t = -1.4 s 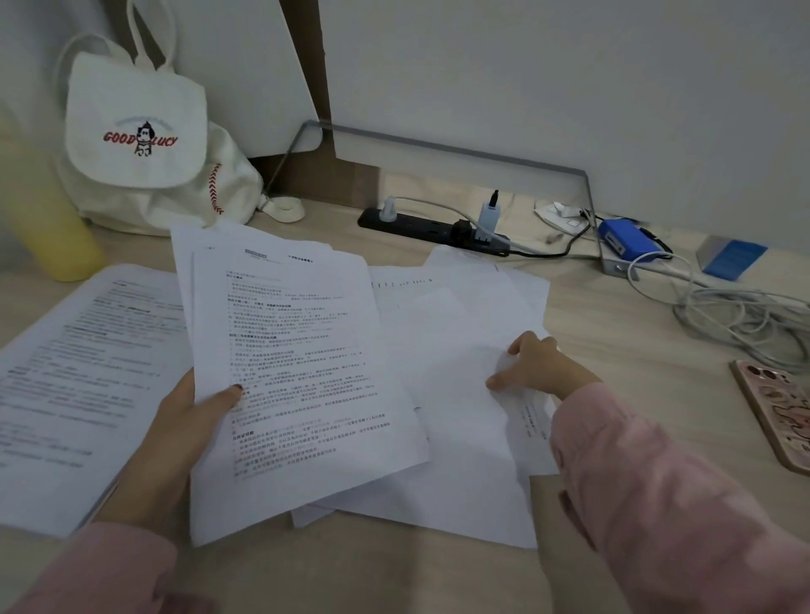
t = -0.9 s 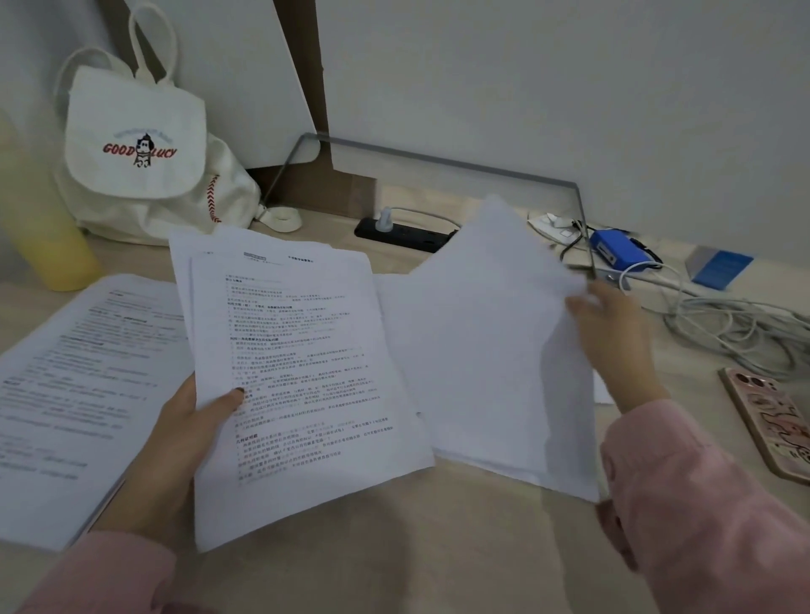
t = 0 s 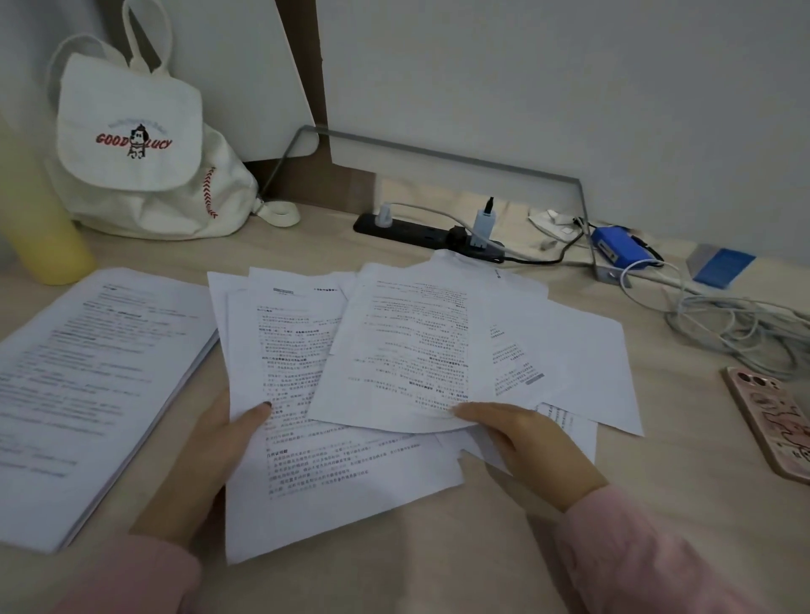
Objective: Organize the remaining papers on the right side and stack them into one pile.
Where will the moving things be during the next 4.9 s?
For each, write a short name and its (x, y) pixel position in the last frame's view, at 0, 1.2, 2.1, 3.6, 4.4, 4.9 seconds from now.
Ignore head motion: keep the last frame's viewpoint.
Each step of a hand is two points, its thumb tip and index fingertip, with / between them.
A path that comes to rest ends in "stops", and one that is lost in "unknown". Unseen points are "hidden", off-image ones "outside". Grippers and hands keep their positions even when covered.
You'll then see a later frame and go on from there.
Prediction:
bunch of printed papers: (316, 411) (318, 411) (307, 420) (294, 431) (371, 293) (400, 259)
printed paper sheet: (408, 348) (416, 346) (405, 362) (402, 449) (382, 300) (408, 259)
left hand: (271, 402)/(268, 382) (275, 398)/(277, 374) (276, 396)/(278, 375) (271, 397)/(298, 401) (277, 318)/(281, 278) (304, 297)/(302, 254)
right hand: (476, 433)/(450, 406) (524, 397)/(513, 409) (521, 371)/(508, 364) (463, 324)/(465, 334) (444, 324)/(432, 302) (466, 275)/(461, 249)

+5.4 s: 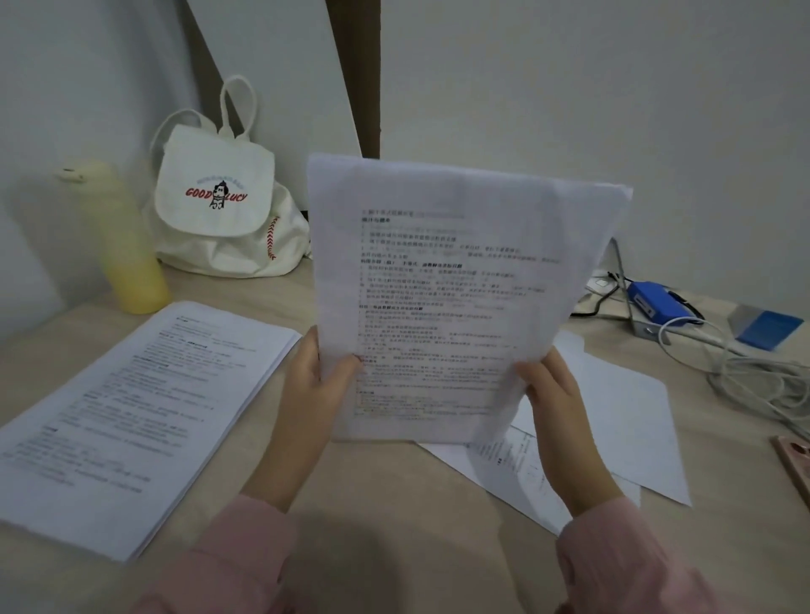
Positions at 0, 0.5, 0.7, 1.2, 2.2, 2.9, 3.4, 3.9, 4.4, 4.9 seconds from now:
bunch of printed papers: (449, 304) (295, 372) (197, 401) (109, 414) (115, 406) hidden hidden hidden hidden hidden
printed paper sheet: (449, 304) (295, 372) (197, 401) (109, 414) (115, 406) hidden hidden hidden hidden hidden
bunch of printed worksheets: (519, 468) (519, 468) (519, 468) (519, 468) (519, 468) (471, 464) (440, 460) (385, 416) (429, 412) (422, 474)
printed paper sheet: (620, 418) (620, 418) (620, 418) (620, 418) (620, 418) (585, 427) (562, 400) (511, 388) (441, 406) (439, 482)
left hand: (366, 356)/(367, 326) (219, 352)/(225, 333) (69, 373)/(95, 357) outside (251, 415)/(251, 382) (412, 443)/(407, 434) (342, 390)/(353, 395) (325, 433)/(335, 423) (340, 424)/(349, 399) (328, 379)/(342, 369)
right hand: (513, 359)/(499, 338) (399, 388)/(380, 370) (313, 411)/(296, 393) (199, 430)/(194, 411) (484, 449)/(514, 407) (528, 420)/(536, 446) (589, 351)/(555, 350) (572, 415)/(568, 404) (534, 429)/(563, 407) (476, 408)/(489, 409)

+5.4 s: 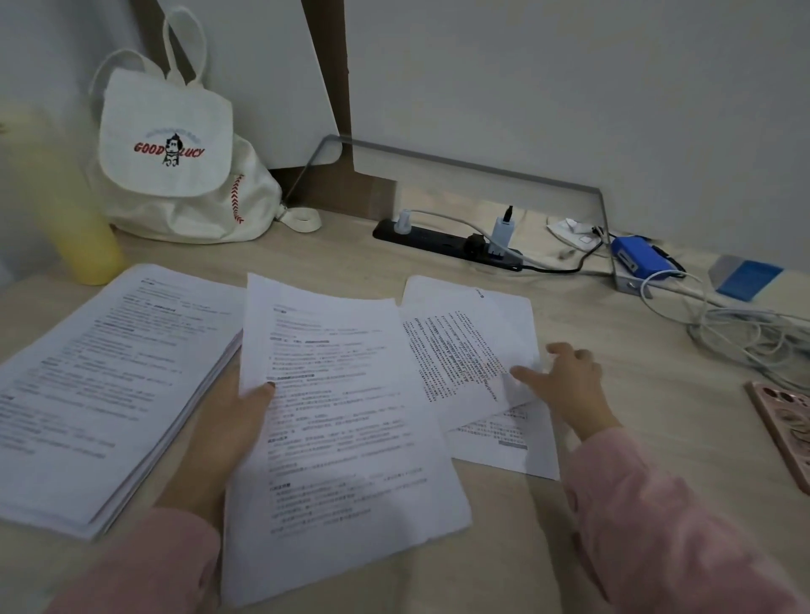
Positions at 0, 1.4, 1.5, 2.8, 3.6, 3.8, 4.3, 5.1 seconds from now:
bunch of printed worksheets: (335, 424) (339, 441) (350, 426) (352, 418) (370, 388) (371, 406) (370, 399) (394, 401)
printed paper sheet: (335, 424) (341, 441) (351, 425) (354, 415) (371, 389) hidden hidden hidden
densely printed paper sheets: (456, 357) (458, 384) (455, 383) (452, 385) (450, 323) (404, 359) (491, 342) (426, 382)
left hand: (275, 380)/(277, 353) (292, 369)/(301, 358) (298, 362)/(302, 355) (312, 349)/(313, 339) (309, 371)/(303, 350) (318, 365)/(321, 355) (310, 376)/(323, 370) (354, 387)/(361, 361)
right hand: (513, 369)/(546, 348) (578, 342)/(572, 338) (563, 328)/(563, 318) (529, 310)/(532, 303) (506, 389)/(499, 365) (479, 433)/(471, 417) (584, 392)/(575, 373) (533, 385)/(548, 353)

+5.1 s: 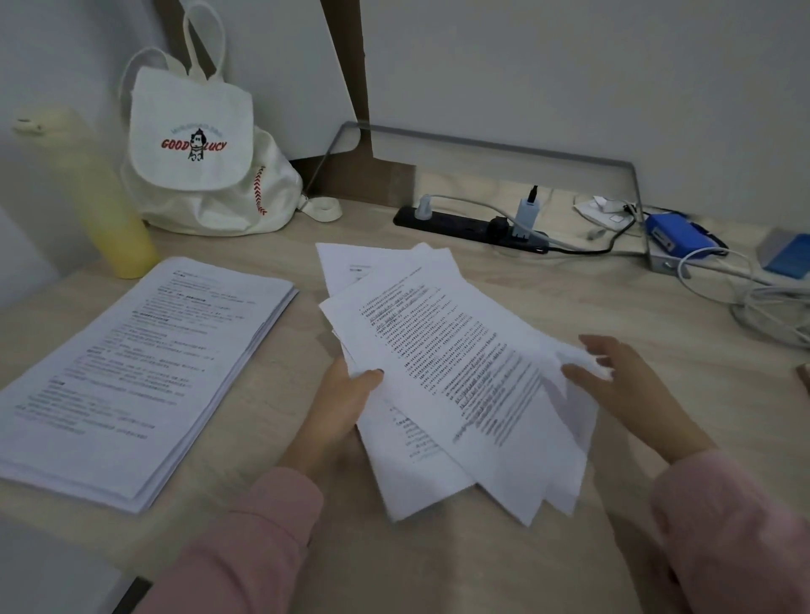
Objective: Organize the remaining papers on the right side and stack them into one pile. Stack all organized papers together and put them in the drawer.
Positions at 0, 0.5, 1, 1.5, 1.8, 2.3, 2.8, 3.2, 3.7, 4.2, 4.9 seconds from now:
thick stack of printed papers: (142, 367) (142, 367) (142, 367) (142, 367) (142, 367) (142, 367) (142, 367) (159, 378) (274, 396) (386, 232) (422, 276)
bunch of printed worksheets: (418, 386) (444, 409) (460, 370) (484, 289) (482, 295) (344, 303) (143, 375) (155, 372) hidden hidden hidden
densely printed paper sheets: (449, 367) (457, 396) (460, 364) (484, 289) (482, 295) (344, 303) (143, 375) (155, 372) hidden hidden hidden
left hand: (378, 372)/(384, 346) (352, 356)/(372, 355) (401, 366)/(411, 341) (397, 332)/(395, 292) (399, 337)/(394, 297) (251, 324)/(248, 302) (49, 370)/(39, 345) (77, 383)/(65, 395) (201, 387)/(218, 388) (274, 244)/(281, 223) (336, 272)/(323, 241)
right hand: (560, 368)/(576, 336) (535, 388)/(562, 403) (519, 357)/(527, 341) (547, 330)/(533, 296) (546, 336)/(530, 306) (426, 354)/(403, 336) (202, 391)/(184, 379) (231, 382)/(227, 381) (325, 389)/(323, 366) (461, 282)/(456, 245) (486, 285)/(473, 257)

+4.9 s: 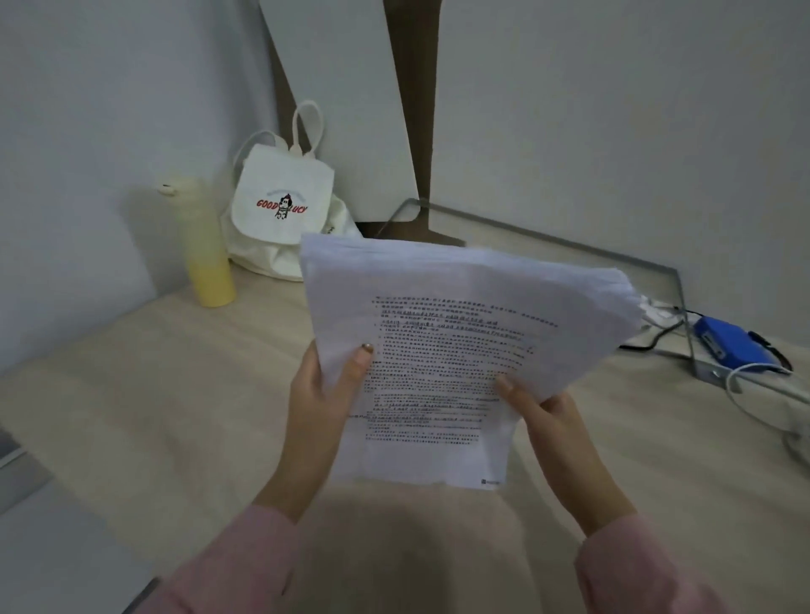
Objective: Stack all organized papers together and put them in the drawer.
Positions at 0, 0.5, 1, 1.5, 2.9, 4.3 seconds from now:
thick stack of printed papers: (443, 361) (441, 385) (429, 345) (387, 395) (387, 402) (263, 358)
left hand: (368, 352)/(363, 324) (518, 287)/(487, 220) (409, 231)/(417, 214) (276, 368)/(278, 341) (249, 358)/(293, 373) (162, 375)/(161, 355)
right hand: (500, 379)/(493, 350) (500, 386)/(492, 360) (542, 405)/(544, 386) (520, 400)/(511, 367) (463, 443)/(458, 414) (327, 408)/(303, 380)

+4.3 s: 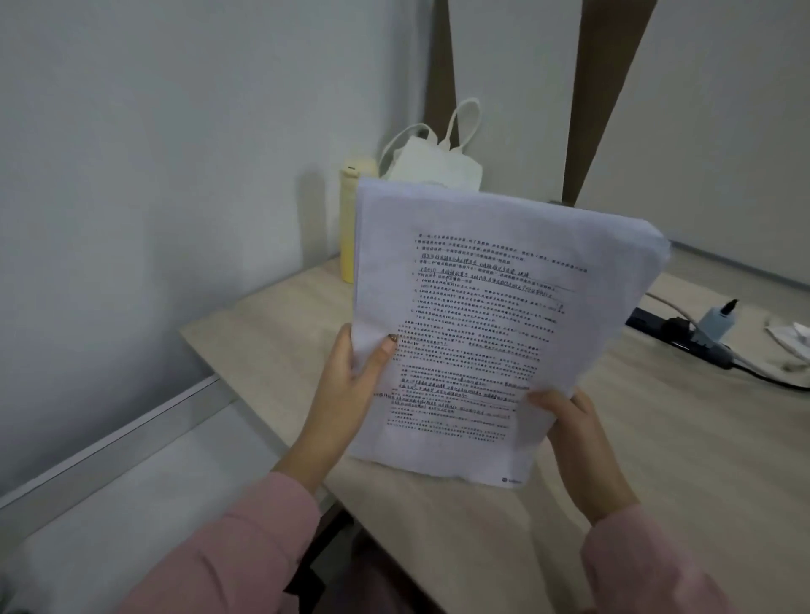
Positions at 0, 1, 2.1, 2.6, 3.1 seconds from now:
thick stack of printed papers: (475, 335) (75, 612) (190, 496) stops
white desk drawer: (158, 487) (158, 487) (158, 487) (158, 487) (162, 530)
left hand: (393, 337)/(392, 319) (22, 495)/(27, 513) (105, 512)/(70, 540) (98, 502)/(48, 483) (86, 501)/(20, 478)
right hand: (525, 392)/(512, 362) (150, 610)/(131, 602) (235, 513)/(233, 506) (227, 476)/(216, 463) (287, 429)/(287, 398)

